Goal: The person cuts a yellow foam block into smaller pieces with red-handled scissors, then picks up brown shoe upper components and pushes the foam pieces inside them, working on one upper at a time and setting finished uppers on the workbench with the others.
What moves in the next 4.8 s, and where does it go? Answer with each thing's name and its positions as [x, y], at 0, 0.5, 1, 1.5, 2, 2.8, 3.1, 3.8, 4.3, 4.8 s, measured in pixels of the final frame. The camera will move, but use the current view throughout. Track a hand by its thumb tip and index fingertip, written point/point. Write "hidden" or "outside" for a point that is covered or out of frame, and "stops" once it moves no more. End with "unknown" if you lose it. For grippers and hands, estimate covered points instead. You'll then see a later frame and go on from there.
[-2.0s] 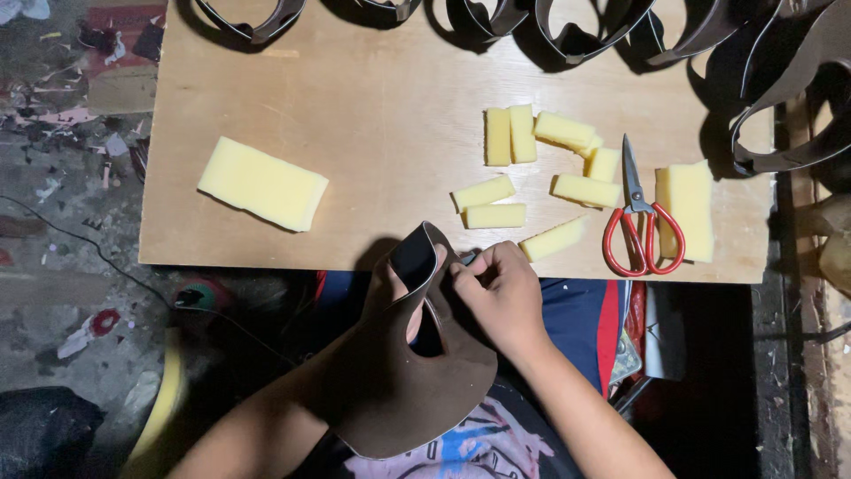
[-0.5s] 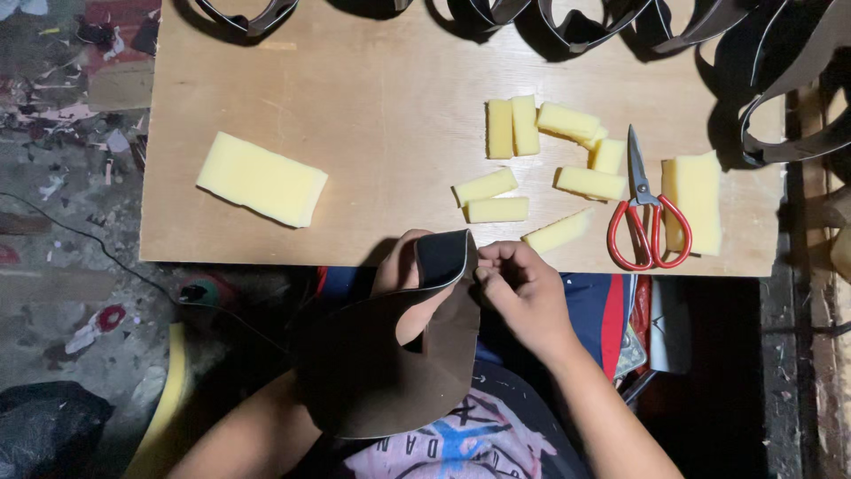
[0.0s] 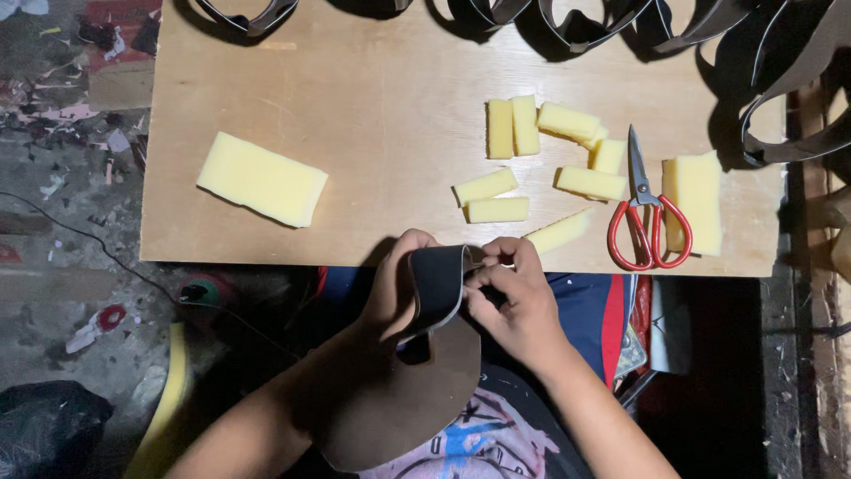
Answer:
brown shoe upper: [412, 357] [418, 362] [425, 365] [436, 356] [433, 313] [463, 327] [432, 354] [426, 359] [426, 337] [580, 141]
left hand: [454, 270]/[440, 258] [455, 270]/[439, 256] [461, 269]/[445, 264] [447, 264]/[433, 250] [451, 268]/[454, 248] [448, 268]/[444, 251] [438, 256]/[445, 249] [435, 264]/[456, 250] [447, 256]/[449, 232] [473, 280]/[474, 240]
right hand: [469, 297]/[475, 283] [475, 274]/[484, 261] [465, 272]/[480, 274] [491, 266]/[496, 255] [472, 289]/[484, 270] [477, 281]/[482, 268] [460, 287]/[477, 265] [478, 268]/[479, 268] [470, 281]/[467, 265] [515, 239]/[511, 223]

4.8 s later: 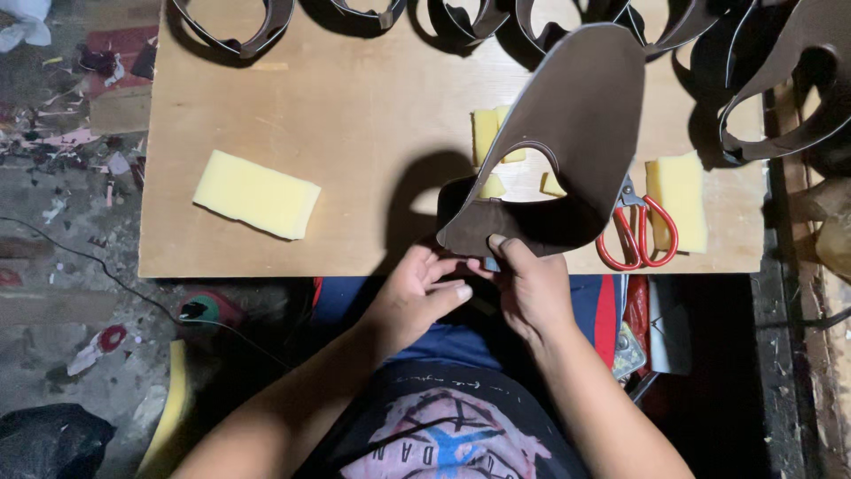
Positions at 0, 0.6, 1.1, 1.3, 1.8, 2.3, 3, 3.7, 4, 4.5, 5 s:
brown shoe upper: [558, 146] [538, 236] [531, 248] [531, 273] [510, 247] [519, 190] [531, 226] [435, 349] [431, 354] [435, 329] [430, 338]
left hand: [459, 286]/[460, 247] [450, 250]/[440, 226] [442, 267]/[434, 219] [445, 282]/[415, 223] [452, 237]/[447, 227] [423, 226]/[427, 217] [452, 266]/[451, 234] [460, 296]/[462, 249] [448, 285]/[441, 245] [423, 248]/[415, 222] [432, 242]/[427, 247]
right hand: [501, 245]/[496, 229] [490, 255]/[486, 241] [489, 253]/[488, 240] [466, 271]/[467, 260] [476, 254]/[473, 241] [487, 234]/[488, 225] [461, 238]/[455, 229] [476, 266]/[476, 253] [466, 257]/[473, 250] [463, 262]/[470, 246] [454, 275]/[458, 267]

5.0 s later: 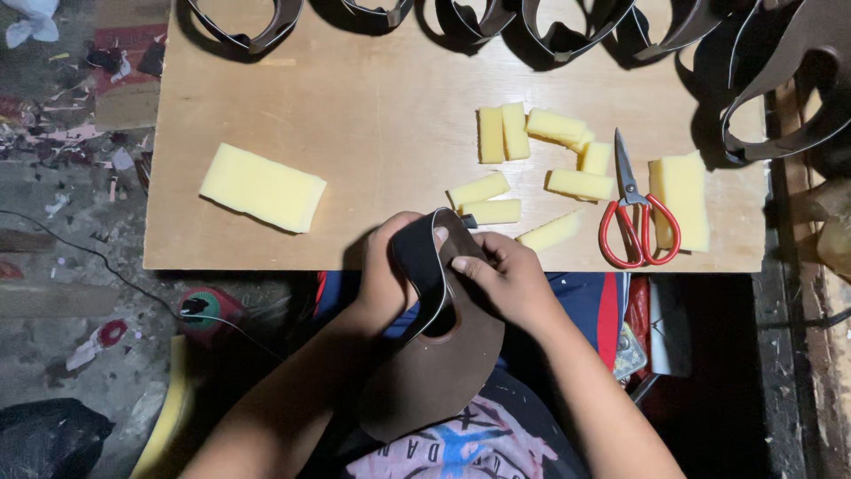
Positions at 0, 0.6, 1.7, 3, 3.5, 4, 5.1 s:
brown shoe upper: [436, 326] [433, 341] [532, 246] [534, 260] [545, 215] [524, 227] [482, 194]
left hand: [439, 231]/[435, 236] [449, 247]/[449, 232] [447, 257]/[427, 219] [452, 262]/[444, 220] [442, 250]/[434, 208] [458, 251]/[440, 213] [449, 258]/[452, 256]
right hand: [460, 265]/[464, 258] [470, 252]/[479, 256] [478, 257]/[470, 244] [468, 255]/[458, 245] [500, 235]/[502, 236] [478, 253]/[481, 241] [470, 308]/[489, 302]

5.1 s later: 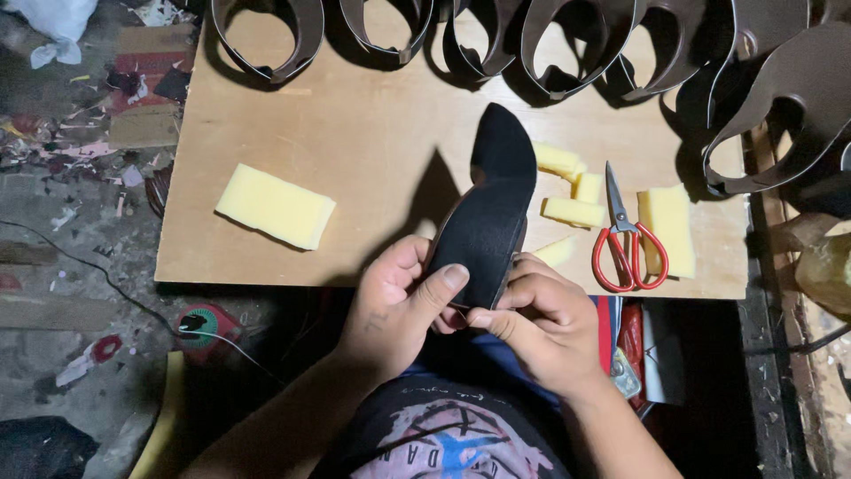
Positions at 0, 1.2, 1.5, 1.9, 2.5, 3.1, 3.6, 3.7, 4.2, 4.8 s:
brown shoe upper: [487, 213] [429, 164] [420, 154] [286, 127] [254, 126] stops
brown shoe upper: hidden hidden hidden hidden hidden outside outside outside outside [460, 218]
left hand: [456, 269]/[458, 269] [420, 242]/[392, 207] [399, 240]/[381, 210] [219, 165]/[241, 173] [356, 285]/[333, 257] outside unknown
right hand: [474, 317]/[492, 312] [435, 279]/[414, 254] [421, 276]/[400, 256] [428, 270]/[426, 229] [557, 300]/[552, 305] unknown

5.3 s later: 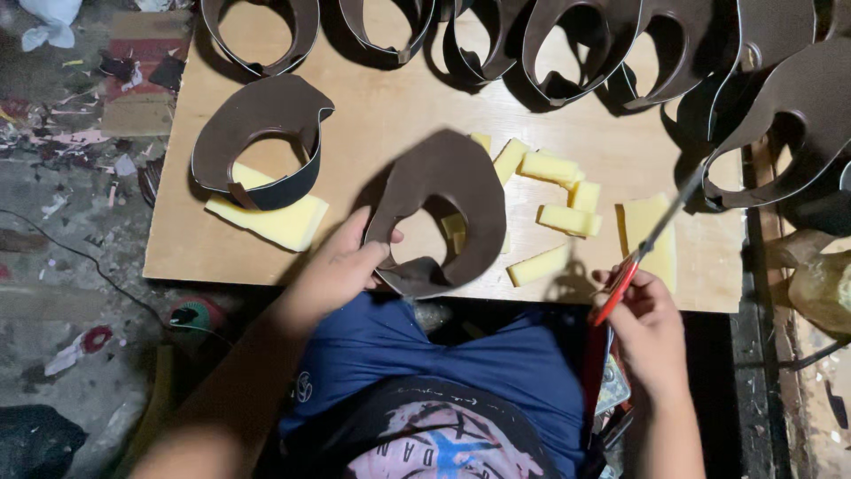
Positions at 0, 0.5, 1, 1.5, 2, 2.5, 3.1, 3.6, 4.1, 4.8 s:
brown shoe upper: [436, 213] [476, 234] [491, 294] [490, 297] [469, 294] [357, 209] [367, 201] [381, 241] [367, 249] [369, 251]
red-handled scissors: [642, 253] [499, 338] [502, 347] [501, 346] [492, 354] [644, 245] [631, 234] stops
left hand: [382, 249]/[394, 234] [400, 245]/[382, 223] [417, 264]/[414, 251] [416, 268]/[409, 253] [409, 262]/[395, 250] [399, 275]/[393, 259] [408, 288]/[401, 259] [416, 308]/[418, 291] [431, 265]/[401, 231] [416, 264]/[413, 223]
right hand: [603, 297]/[615, 274] [493, 371]/[485, 356] [485, 370]/[481, 367] [490, 377]/[488, 370] [480, 373]/[482, 365] [630, 269]/[656, 268] [489, 255]/[489, 229] [464, 256]/[462, 261] [455, 251]/[450, 257] [456, 274]/[481, 279]

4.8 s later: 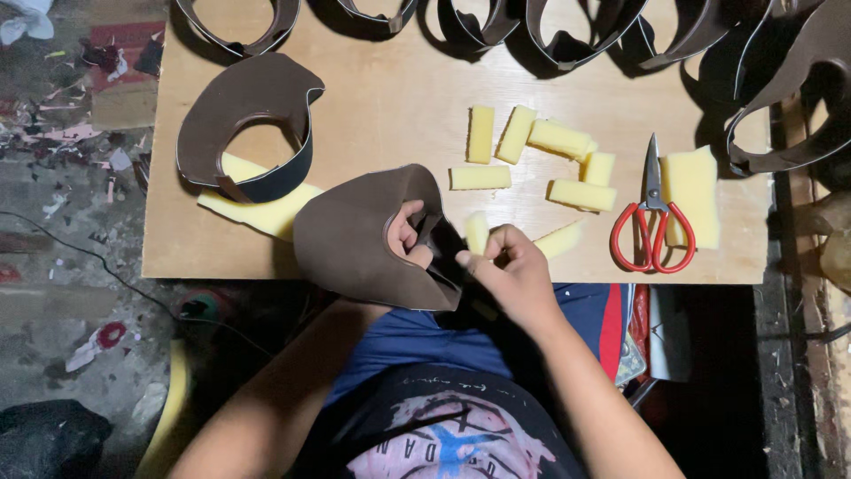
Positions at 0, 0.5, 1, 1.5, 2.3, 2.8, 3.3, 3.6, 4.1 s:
brown shoe upper: [375, 239] [386, 241] [398, 263] [392, 282] [380, 256] [410, 188] [462, 148] [484, 166] [473, 164]
small yellow foam strip: [476, 233] [444, 235] [444, 261] [447, 245] [439, 250] [455, 237] [437, 239] hidden hidden
left hand: [424, 249]/[418, 206] [435, 254]/[430, 203] [430, 263]/[448, 211] [429, 258]/[424, 251] [439, 274]/[432, 255] [414, 220]/[402, 193] [434, 233]/[431, 212] [423, 240]/[415, 215] [427, 234]/[401, 209]
right hand: [466, 259]/[493, 263] [444, 247]/[461, 244] [450, 244]/[465, 226] [448, 261]/[470, 251] [447, 247]/[462, 219] [474, 230]/[470, 223] [452, 241]/[448, 240] [450, 266]/[463, 245] [444, 248]/[444, 235]

